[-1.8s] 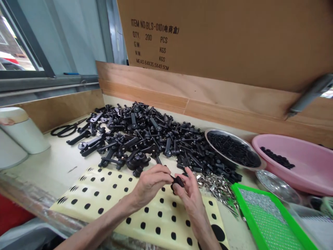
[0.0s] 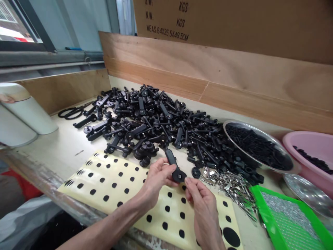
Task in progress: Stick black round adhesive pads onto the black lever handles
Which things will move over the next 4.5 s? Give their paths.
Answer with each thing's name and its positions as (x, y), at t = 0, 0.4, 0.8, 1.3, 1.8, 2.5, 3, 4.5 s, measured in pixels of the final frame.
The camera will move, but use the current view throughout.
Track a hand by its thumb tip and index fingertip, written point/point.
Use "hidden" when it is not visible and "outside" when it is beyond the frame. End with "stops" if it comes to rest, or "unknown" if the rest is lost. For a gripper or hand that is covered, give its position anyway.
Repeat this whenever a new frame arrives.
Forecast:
left hand: (178, 163)/(178, 165) (178, 163)/(177, 166) (178, 164)/(177, 166) (179, 164)/(177, 166) (179, 164)/(179, 164) (183, 173)/(180, 165) (186, 176)/(182, 166) (147, 241)/(160, 224)
right hand: (187, 179)/(187, 191) (187, 178)/(188, 191) (188, 178)/(188, 190) (187, 177)/(187, 189) (188, 178)/(187, 190) (191, 185)/(187, 179) (197, 187)/(190, 179) (226, 231)/(225, 237)

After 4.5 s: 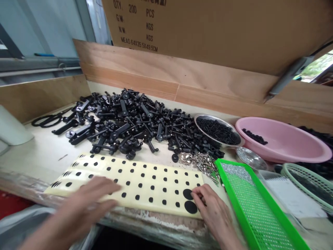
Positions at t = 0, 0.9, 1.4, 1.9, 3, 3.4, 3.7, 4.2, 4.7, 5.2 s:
black lever handle: hidden hidden (126, 146) (128, 143) (158, 155) (160, 164) (152, 160) (149, 154) stops
black round adhesive pad: (188, 194) (185, 189) (161, 171) (176, 160) hidden hidden hidden (157, 165) stops
left hand: (134, 207)/(143, 193) (179, 188)/(180, 191) (157, 171)/(158, 174) (130, 152)/(136, 149) (149, 149)/(157, 148) (158, 160)/(159, 165) (159, 162)/(161, 162) (153, 152)/(156, 153) stops
right hand: (195, 192)/(195, 197) (193, 189)/(192, 195) (167, 170)/(168, 175) (180, 163)/(182, 166) (167, 161)/(174, 153) (169, 163)/(178, 149) (171, 161)/(175, 154) (163, 163)/(163, 173) stops

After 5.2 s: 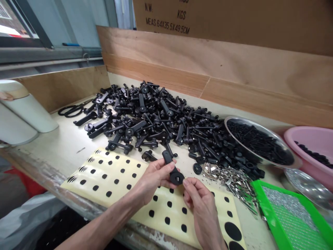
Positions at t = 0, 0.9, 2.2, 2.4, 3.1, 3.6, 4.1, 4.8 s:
black round adhesive pad: hidden hidden (221, 245) (221, 245) (221, 245) (221, 245) outside (188, 195)
left hand: (176, 162)/(178, 164) (176, 162)/(177, 167) (179, 176)/(178, 166) (182, 178)/(180, 167) unknown
right hand: (185, 179)/(184, 188) (185, 179)/(185, 187) (190, 183)/(183, 183) (191, 184)/(184, 179) (217, 214)/(206, 207) (229, 248)/outside outside (194, 192)/(192, 195)

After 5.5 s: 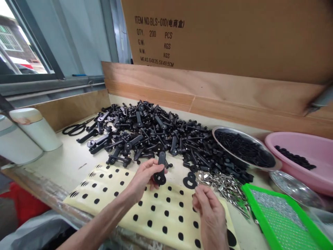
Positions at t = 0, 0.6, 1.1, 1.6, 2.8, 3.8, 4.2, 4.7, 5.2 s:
black lever handle: (161, 168) (167, 174) (166, 175) (166, 174) (167, 175) hidden hidden hidden hidden
black round adhesive pad: (190, 183) (173, 184) (171, 184) (170, 184) (172, 185) hidden hidden hidden hidden
black round adhesive pad: (231, 237) (231, 237) (231, 237) (231, 237) (231, 237) (231, 237) (228, 233) (230, 239) (224, 231)
left hand: (163, 166)/(164, 171) (169, 171)/(172, 174) (169, 171)/(171, 175) (169, 172)/(171, 176) (175, 182)/(171, 177) (158, 225)/(163, 207) outside/(227, 236) outside/(223, 231) (222, 232)/(220, 231)
right hand: (197, 187)/(195, 192) (180, 185)/(178, 194) (178, 186)/(177, 195) (176, 185)/(177, 195) (182, 193)/(178, 188) (234, 238)/(230, 235) (235, 233)/(233, 234) (238, 245)/outside (235, 236)/(232, 235)

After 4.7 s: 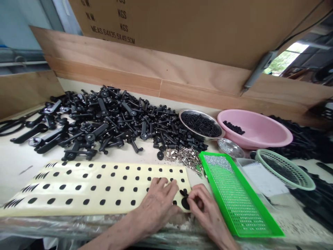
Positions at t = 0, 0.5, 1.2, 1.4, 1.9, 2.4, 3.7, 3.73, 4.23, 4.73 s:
black lever handle: (135, 146) (135, 146) (135, 146) (135, 146) (140, 154) (139, 159) stops
black round adhesive pad: (184, 194) (175, 190) (142, 166) (147, 161) (155, 154) (136, 163) (133, 164) (133, 164) (133, 164) (137, 164)
left hand: (181, 206)/(180, 190) (176, 191)/(175, 191) (144, 166)/(144, 169) (139, 155)/(145, 154) (135, 144)/(140, 149) (135, 153)/(137, 156) (134, 153)/(135, 155) (134, 153)/(135, 155) (134, 154)/(136, 154) (141, 161)/(138, 153)
right hand: (190, 197)/(190, 203) (186, 190)/(184, 190) (155, 167)/(156, 171) (160, 164)/(161, 168) (164, 159)/(163, 164) (146, 164)/(147, 172) (144, 165)/(147, 171) (144, 165)/(147, 171) (145, 165)/(146, 172) (148, 167)/(146, 169)

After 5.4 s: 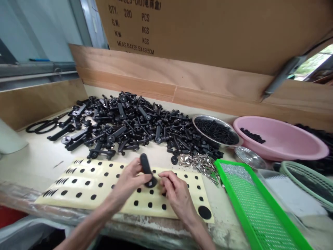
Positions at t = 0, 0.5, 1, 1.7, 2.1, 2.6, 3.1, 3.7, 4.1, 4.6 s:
black lever handle: hidden hidden hidden hidden (129, 147) (129, 147) (127, 148) (162, 155) (155, 151) (158, 156)
black round adhesive pad: (204, 212) (204, 212) (205, 214) (224, 214) (180, 181) (162, 167) (173, 159) (174, 156) (175, 155) (161, 163)
left hand: (151, 177)/(150, 165) (164, 220)/(172, 209) (207, 238)/(205, 217) (200, 227)/(197, 205) (176, 179)/(176, 185) (158, 167)/(160, 172) (121, 149)/(126, 146) (160, 152)/(162, 151) (154, 147)/(159, 152) (159, 152)/(161, 158)
right hand: (168, 176)/(160, 178) (207, 215)/(208, 217) (212, 219)/(211, 225) (232, 221)/(236, 227) (192, 180)/(188, 175) (167, 168)/(168, 172) (178, 161)/(180, 164) (167, 161)/(178, 149) (180, 157)/(179, 163) (167, 161)/(168, 171)

